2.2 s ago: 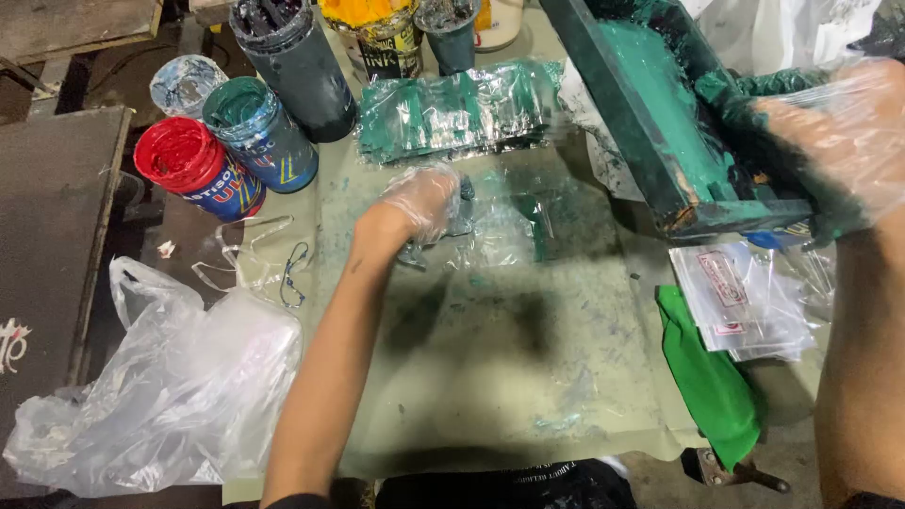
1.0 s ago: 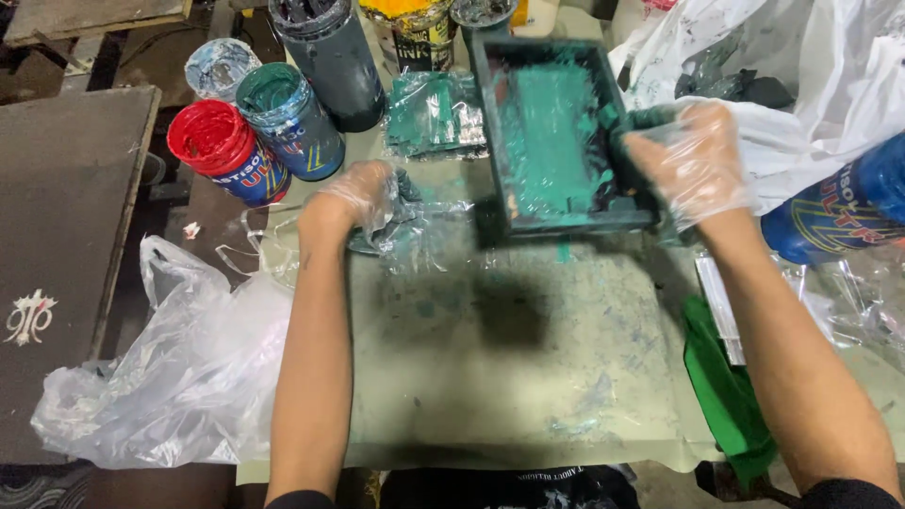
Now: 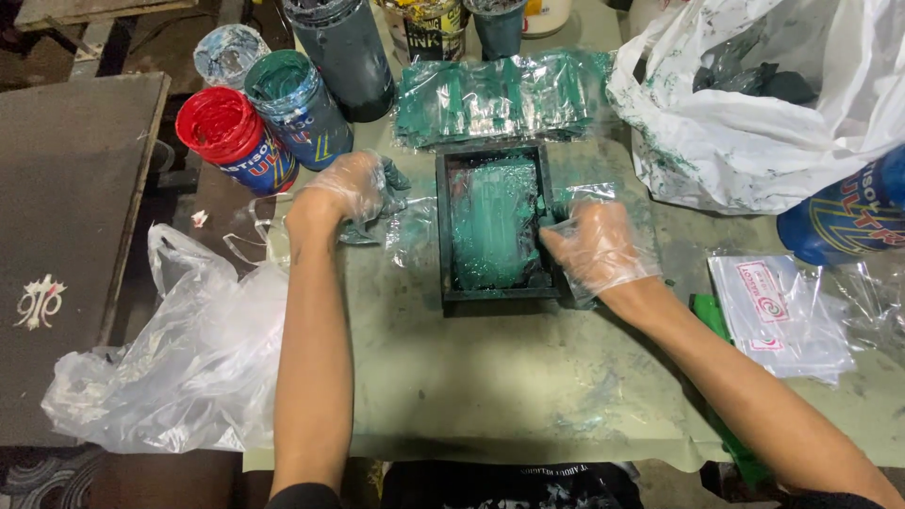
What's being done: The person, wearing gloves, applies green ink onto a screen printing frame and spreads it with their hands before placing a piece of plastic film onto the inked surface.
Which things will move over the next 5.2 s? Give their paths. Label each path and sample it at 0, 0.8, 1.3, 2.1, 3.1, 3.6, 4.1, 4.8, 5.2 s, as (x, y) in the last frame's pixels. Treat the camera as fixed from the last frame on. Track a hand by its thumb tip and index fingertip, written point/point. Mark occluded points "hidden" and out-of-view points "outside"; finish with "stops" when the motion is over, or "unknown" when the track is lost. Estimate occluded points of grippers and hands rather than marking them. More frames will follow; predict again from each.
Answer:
green ink-soaked rag: (557, 233) (547, 196) (528, 225) (515, 226) (523, 147) (545, 136) (527, 152) (547, 142) (557, 148)
left hand: (372, 201)/(375, 195) (380, 189)/(372, 179) (389, 149)/(384, 152) (428, 165)/(412, 161) (446, 185)/(425, 177) (438, 151)/(421, 146) (440, 148)/(442, 120) (389, 155)/(420, 126) (404, 148)/(424, 117)
right hand: (542, 237)/(566, 238) (553, 203)/(576, 201) (538, 204)/(541, 212) (544, 205)/(547, 216) (516, 170)/(500, 154) (537, 163)/(533, 134) (539, 158)/(531, 168) (550, 120)/(549, 101) (548, 154)/(547, 131)

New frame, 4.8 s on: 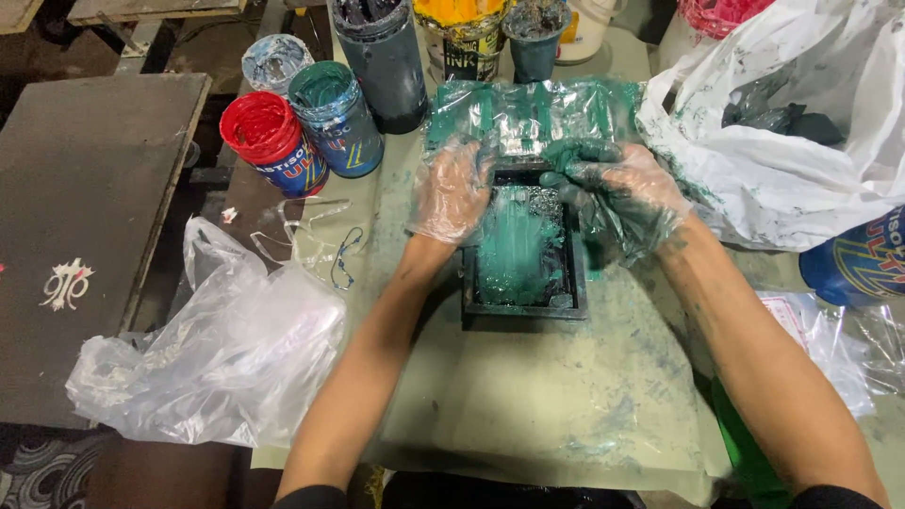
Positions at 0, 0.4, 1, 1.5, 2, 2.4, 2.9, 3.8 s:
green ink-soaked rag: (580, 161) (594, 167) (525, 194) (503, 230) (517, 196) (517, 214) (513, 201) (514, 184)
left hand: (421, 164)/(454, 138) (438, 158)/(459, 130) (497, 163)/(482, 139) (484, 172)/(477, 140) (488, 185)/(481, 136) (495, 166)/(487, 156) stops
right hand: (585, 140)/(583, 122) (585, 172)/(585, 150) (522, 172)/(520, 184) (491, 217)/(498, 225) (502, 215)/(504, 206) (489, 234)/(491, 220) (483, 233)/(483, 212) (479, 220)/(472, 187)

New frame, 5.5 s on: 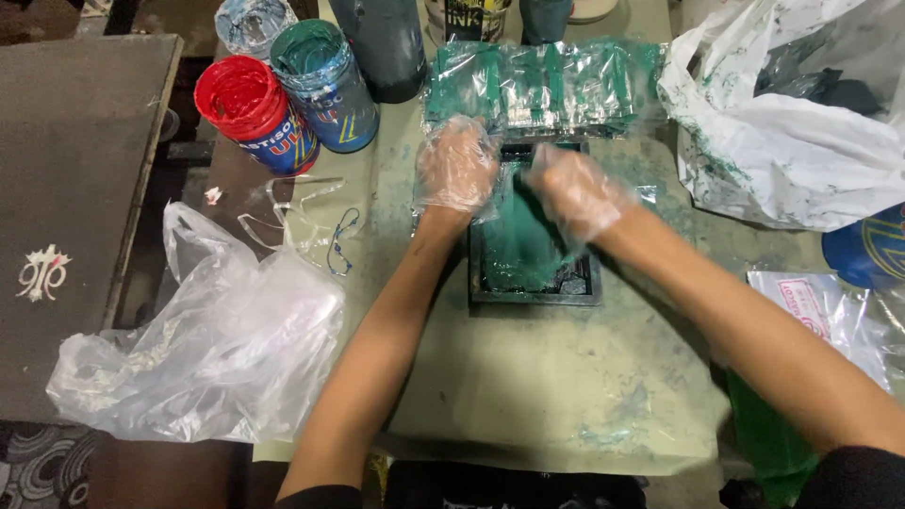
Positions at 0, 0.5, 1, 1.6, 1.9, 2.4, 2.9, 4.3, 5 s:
small black screen printing frame with green ink: (532, 226) (533, 224) (536, 227) (535, 222) (536, 223) (539, 221) (535, 229) (671, 177) (604, 151)
green ink-soaked rag: (525, 184) (532, 261) (524, 198) (522, 187) (519, 177) (574, 172) (594, 136) (767, 148) (703, 131)
left hand: (457, 135)/(476, 118) (433, 134)/(467, 118) (497, 145)/(487, 126) (497, 143)/(488, 123) (495, 146)/(487, 123) (496, 147)/(498, 136) (484, 149)/(479, 137) (408, 196)/(408, 201) (392, 191)/(390, 196)
right hand: (556, 221)/(517, 172) (591, 281)/(552, 240) (549, 180)/(533, 171) (553, 165)/(544, 158) (537, 151)/(529, 145) (616, 166)/(615, 166) (587, 160)/(599, 151) (723, 111)/(777, 114) (673, 78)/(737, 88)

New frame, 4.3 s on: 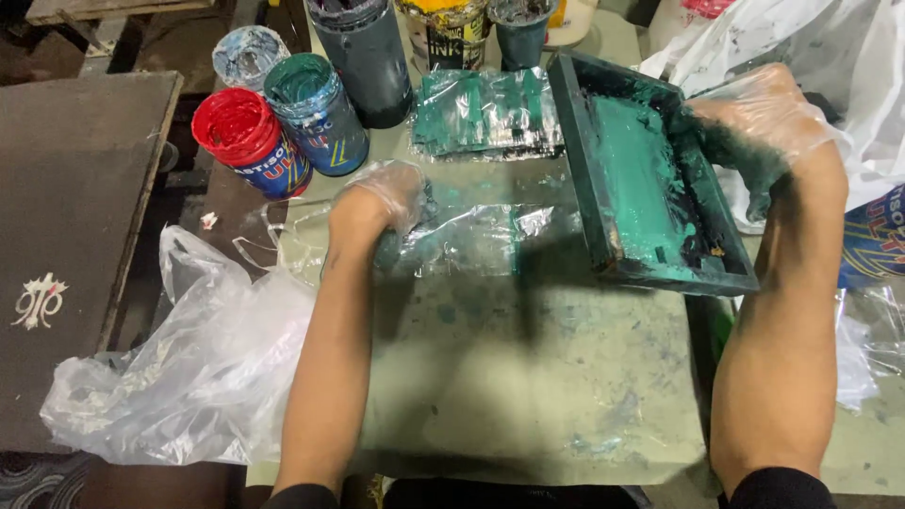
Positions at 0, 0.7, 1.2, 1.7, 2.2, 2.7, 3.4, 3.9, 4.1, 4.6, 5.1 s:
small black screen printing frame with green ink: (643, 177) (582, 156) (517, 182) (513, 162) (505, 163) (516, 166) (513, 160) (517, 166) (508, 168) (503, 159) (506, 157)
green ink-soaked rag: (728, 146) (672, 134) (592, 126) (584, 81) (547, 84) (547, 96) (549, 85) (532, 102) (523, 106) (515, 112) (523, 109)
left hand: (396, 202)/(396, 208) (380, 200)/(379, 204) (464, 122)/(440, 111) (443, 116)/(426, 118) (449, 116)/(429, 123) (456, 120)/(446, 121) (437, 112)/(446, 122) (456, 113)/(433, 119) (447, 113)/(423, 113) (446, 112)/(417, 99) (442, 112)/(413, 107)
right hand: (686, 113)/(735, 114) (641, 86)/(699, 93) (569, 128)/(593, 134) (566, 94)/(580, 89) (551, 128)/(530, 92) (557, 134)/(542, 93) (553, 88)/(549, 86) (538, 146)/(530, 103) (543, 162)/(524, 113) (523, 150)/(509, 98) (564, 66)/(565, 26)

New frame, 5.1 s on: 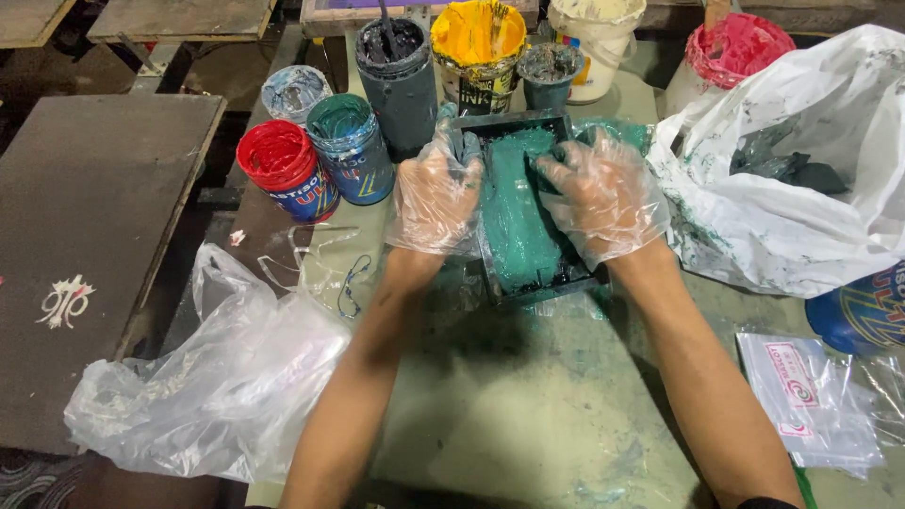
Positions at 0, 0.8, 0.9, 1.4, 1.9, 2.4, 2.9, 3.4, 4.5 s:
small black screen printing frame with green ink: (527, 208) (523, 217) (533, 216) (611, 192) (489, 250) (474, 272) stops
green ink-soaked rag: (546, 167) (577, 157) (600, 142) (705, 98) (510, 190) (492, 216) (486, 224) (480, 233) (484, 235)
left hand: (470, 162)/(444, 156) (458, 158)/(441, 161) (470, 159)/(448, 165) (536, 118)/(528, 92) (435, 192)/(415, 198) (424, 229)/(409, 226) (427, 228)/(412, 231) (429, 228)/(413, 236) (416, 224)/(408, 230)
right hand: (586, 131)/(590, 100) (533, 184)/(549, 171) (567, 148)/(573, 133) (668, 98)/(683, 101) (508, 198)/(511, 196) (504, 232)/(502, 220) (497, 234)/(493, 225) (495, 246)/(489, 233) (492, 251)/(483, 237)

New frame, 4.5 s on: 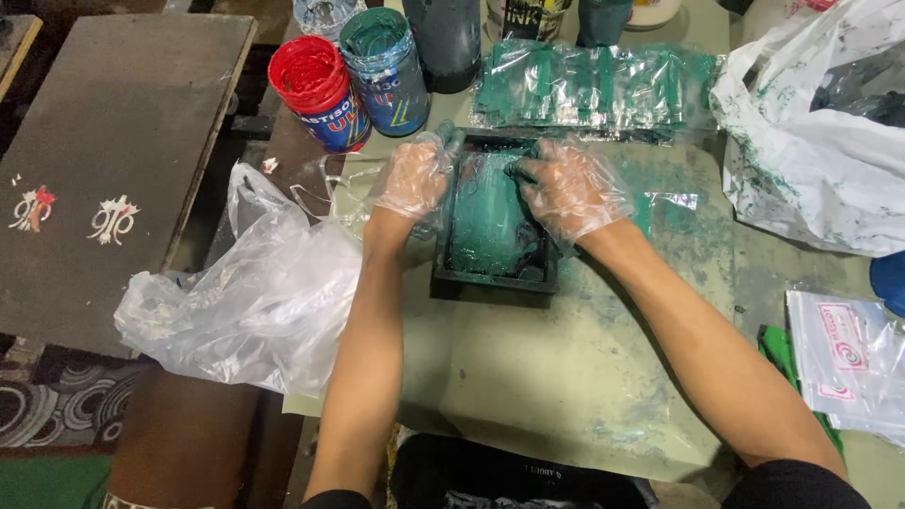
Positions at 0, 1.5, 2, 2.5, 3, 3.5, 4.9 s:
green ink-soaked rag: (518, 173) (492, 175) (487, 172) (497, 231) (496, 159) (492, 170) (494, 203)
left hand: (448, 154)/(438, 161) (466, 143)/(460, 133) (472, 139)/(461, 145) (470, 138)/(459, 143) (471, 133)/(459, 133) (475, 135)/(463, 133) (470, 138)/(459, 120)
right hand: (525, 189)/(516, 175) (491, 206)/(484, 190) (464, 204)/(478, 213) (484, 244)/(494, 253) (473, 184)/(483, 195) (480, 195)/(487, 206) (504, 214)/(507, 223)

